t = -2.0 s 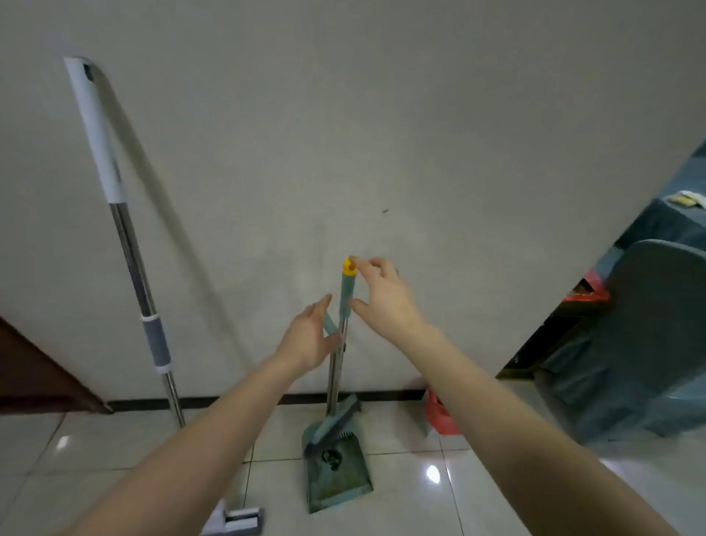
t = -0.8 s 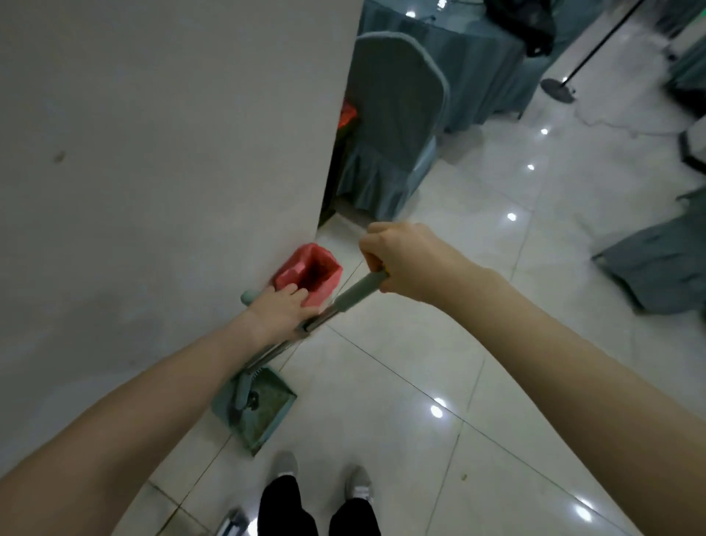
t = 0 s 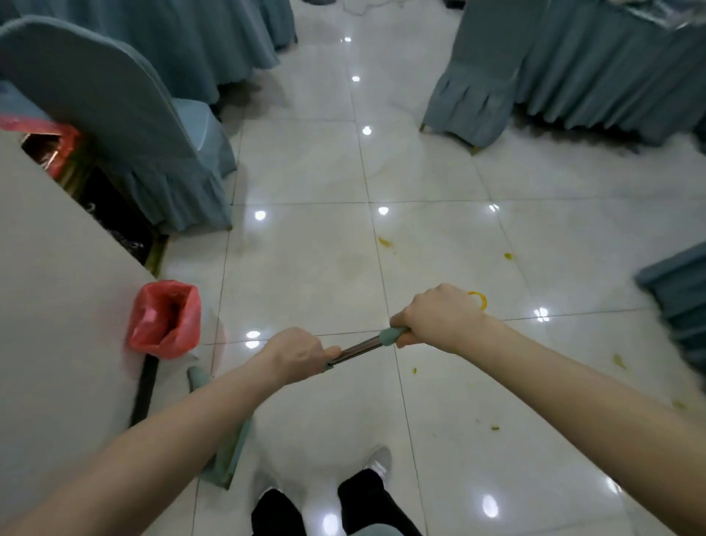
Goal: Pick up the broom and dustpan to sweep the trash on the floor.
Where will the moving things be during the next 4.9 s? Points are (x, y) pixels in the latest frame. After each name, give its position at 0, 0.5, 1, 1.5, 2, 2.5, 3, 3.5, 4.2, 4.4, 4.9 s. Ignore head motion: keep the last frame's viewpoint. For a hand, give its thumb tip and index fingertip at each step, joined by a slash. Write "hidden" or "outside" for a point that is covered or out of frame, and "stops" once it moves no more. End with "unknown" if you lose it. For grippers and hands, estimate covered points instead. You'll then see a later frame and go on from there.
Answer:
green broom with metal handle: (347, 354) (469, 353) (495, 354) (519, 475) outside (560, 345) (603, 368) outside (591, 486) (576, 528) outside
green long-handled dustpan: (226, 455) (378, 368) (449, 358) (434, 370) (435, 365) (488, 326) (561, 307) (606, 342) (583, 359) (584, 384) (623, 515)
left hand: (326, 355)/(325, 350) (385, 319)/(387, 307) (423, 304)/(422, 291) (439, 314)/(437, 301) (452, 302)/(455, 291) (489, 267)/(486, 257) (552, 270)/(552, 259) (617, 303)/(616, 295) (618, 339)/(623, 332) (620, 371)/(627, 364) (655, 471)/(657, 458)
right hand: (392, 338)/(402, 326) (559, 366)/(567, 364) (532, 407)/(528, 407) outside outside (596, 405)/(583, 409) (646, 433)/(622, 423) outside outside outside outside

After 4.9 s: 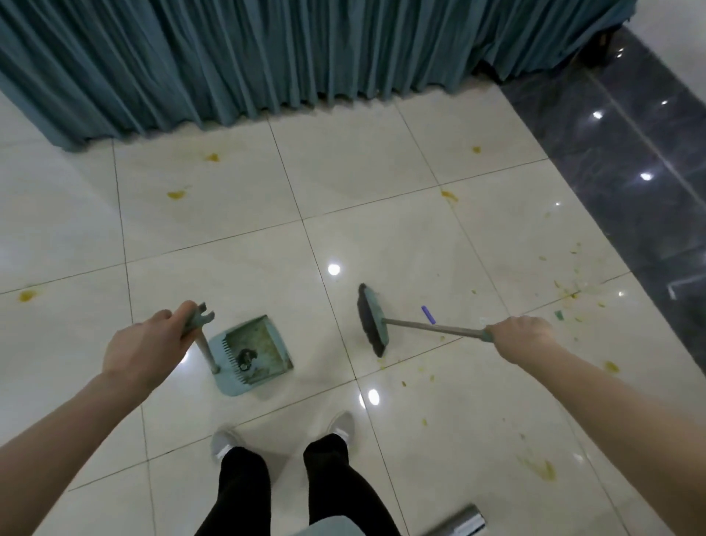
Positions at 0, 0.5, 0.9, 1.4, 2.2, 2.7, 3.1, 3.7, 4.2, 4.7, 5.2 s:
green broom with metal handle: (428, 327) (421, 277) (318, 229) (287, 191) (477, 233) (548, 324) (531, 394) (504, 286) (549, 248) (481, 286) (477, 237)
green long-handled dustpan: (246, 356) (277, 323) (227, 239) (186, 176) (325, 166) (451, 188) (515, 218) (535, 198) (541, 166) (535, 164) (520, 162)
left hand: (198, 326)/(185, 321) (219, 284)/(204, 276) (194, 211)/(185, 203) (157, 152)/(148, 147) (300, 139)/(295, 129) (462, 154)/(464, 147) (540, 190)/(545, 185) (560, 178)/(565, 174) (561, 153)/(570, 149) (561, 150)/(568, 148) (548, 147)/(554, 143)
right hand: (505, 332)/(491, 332) (489, 291)/(477, 294) (377, 239)/(371, 241) (333, 206)/(336, 213) (527, 262)/(519, 268) (584, 395)/(580, 407) (532, 459)/(525, 461) (491, 304)/(485, 313) (533, 281)/(530, 290) (470, 300)/(464, 310) (455, 257)/(460, 247)

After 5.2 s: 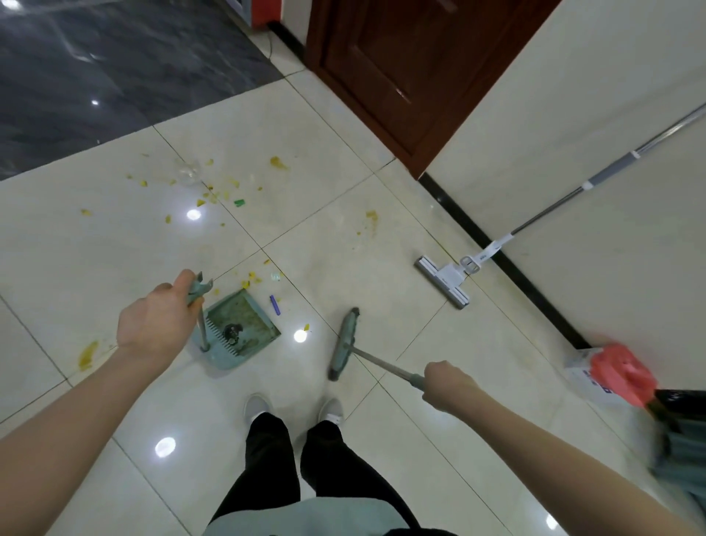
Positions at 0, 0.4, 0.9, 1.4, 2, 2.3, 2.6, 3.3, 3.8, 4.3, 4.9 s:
green broom with metal handle: (378, 362) (314, 292) (273, 200) (257, 232) (266, 171) (237, 138) (143, 151) (130, 86) (5, 59) (122, 35) (94, 28)
green long-handled dustpan: (234, 330) (185, 333) (183, 292) (217, 305) (208, 329) (160, 293) (67, 245) outside outside outside outside
small purple stick: (275, 305) (258, 290) (210, 199) (192, 201) stops
bunch of yellow scraps: (207, 197) (207, 197) (221, 181) (212, 199) stops
left hand: (195, 296)/(183, 289) (125, 314)/(106, 313) (103, 300)/(86, 302) (151, 328)/(136, 334) (138, 364)/(123, 372) (76, 323)/(56, 332) outside outside outside outside outside
right hand: (426, 384)/(435, 389) (362, 316)/(369, 316) (331, 215)/(329, 217) (306, 187)/(297, 192) (298, 125)/(295, 131) (280, 99)/(277, 106) (204, 113)/(202, 118) (171, 49)/(179, 56) (73, 41)/(71, 52) (173, 28)/(184, 39) (150, 24)/(163, 38)

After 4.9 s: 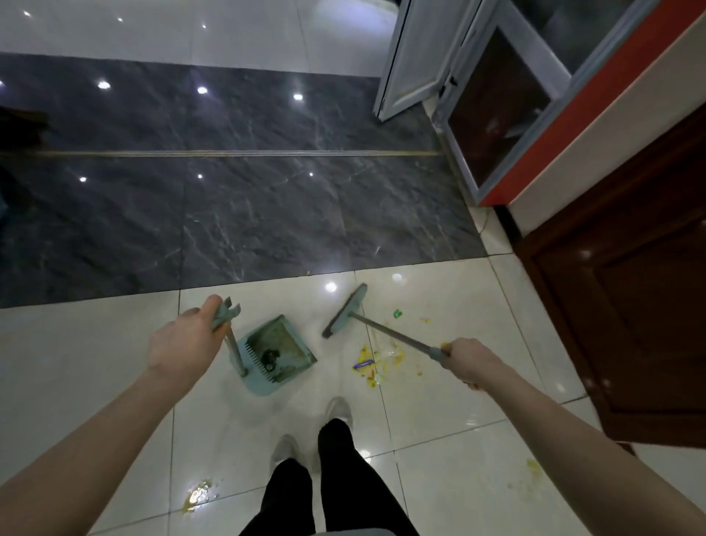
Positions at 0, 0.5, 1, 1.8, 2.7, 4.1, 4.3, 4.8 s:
green broom with metal handle: (386, 330) (343, 247) (431, 277) (407, 352) (442, 403) (508, 389) (462, 384) (357, 301)
green long-handled dustpan: (271, 356) (282, 285) (335, 244) (375, 223) (408, 259) (456, 261) (438, 243) (391, 192)
bunch of yellow scraps: (370, 368) (370, 368) (370, 368) (370, 345) (382, 383) (382, 384) (382, 384) (364, 320)
left hand: (226, 322)/(214, 311) (236, 259)/(227, 249) (311, 214)/(307, 200) (382, 197)/(388, 188) (426, 228)/(434, 219) (462, 225)/(468, 217) (451, 211)/(457, 206) (413, 174)/(423, 172)
right hand: (444, 357)/(449, 368) (384, 271)/(376, 268) (462, 314)/(455, 311) (410, 412)/(402, 420) (432, 464)/(425, 472) (487, 425)/(480, 429) (427, 415)/(417, 415) (321, 319)/(305, 315)

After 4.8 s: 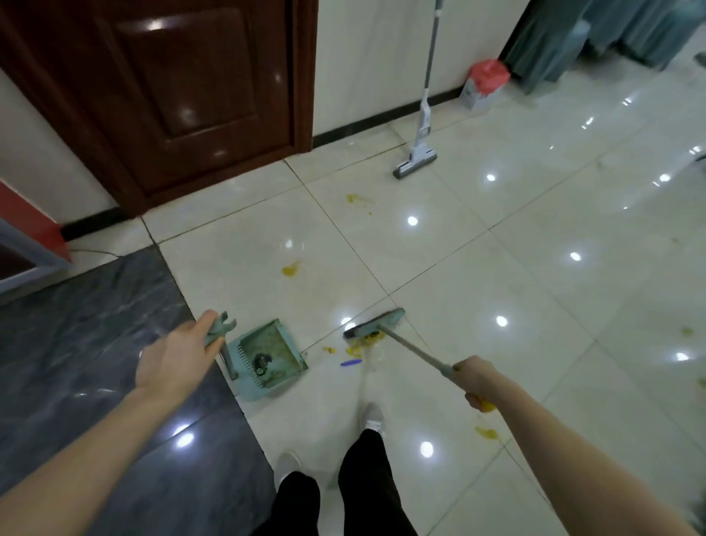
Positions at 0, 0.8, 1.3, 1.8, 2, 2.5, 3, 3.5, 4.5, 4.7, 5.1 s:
green broom with metal handle: (408, 346) (365, 373) (458, 343) (518, 311) (510, 332) (434, 376) (428, 397) (418, 451) (399, 398) (390, 413) (385, 471)
green long-handled dustpan: (263, 359) (227, 415) (340, 367) (400, 361) (405, 360) (368, 374) (346, 394) (323, 429) (312, 442) (311, 438) (308, 452)
small purple stick: (351, 362) (351, 362) (351, 362) (351, 362) (351, 362) (384, 362) (375, 391) (364, 417) (322, 427) (320, 427) hidden
bunch of yellow scraps: (363, 344) (370, 347) (424, 329) (443, 325) (443, 325) (398, 344) (358, 382) (332, 411) (312, 425) (311, 424) (311, 444)
left hand: (223, 336)/(211, 324) (190, 390)/(180, 379) (307, 348)/(296, 337) (365, 351)/(353, 343) (363, 352)/(352, 345) (344, 365)/(334, 353) (325, 370)/(316, 358) (301, 408)/(293, 394) (284, 428)/(274, 414) (282, 436)/(271, 421) (280, 434)/(271, 420)
right hand: (450, 371)/(463, 387) (446, 378)/(431, 372) (541, 346)/(518, 345) (593, 335)/(575, 331) (551, 365)/(545, 364) (483, 423)/(474, 420) (513, 455)/(499, 433) (445, 499)/(440, 505) (442, 444)/(440, 444) (426, 470)/(422, 474) (471, 529)/(454, 507)

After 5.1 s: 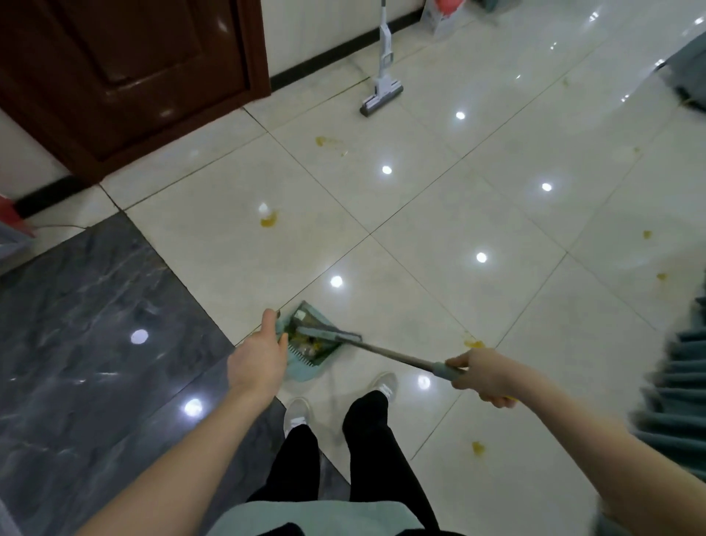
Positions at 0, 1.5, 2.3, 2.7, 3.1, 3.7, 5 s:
green broom with metal handle: (383, 353) (479, 328) (606, 177) (613, 84) (637, 20) outside outside
green long-handled dustpan: (310, 345) (379, 310) (534, 136) (558, 48) outside outside outside
small purple stick: hidden (386, 313) (539, 139) (563, 50) hidden hidden hidden
bunch of yellow scraps: (312, 340) (371, 307) (514, 144) (540, 63) (562, 11) outside outside
left hand: (282, 332)/(271, 322) (356, 277)/(347, 272) (513, 106)/(508, 100) (541, 21)/(537, 14) outside outside outside
right hand: (462, 379)/(447, 370) (553, 374)/(543, 367) (653, 223)/(645, 217) (661, 113)/(652, 112) (678, 43)/(669, 42) outside outside

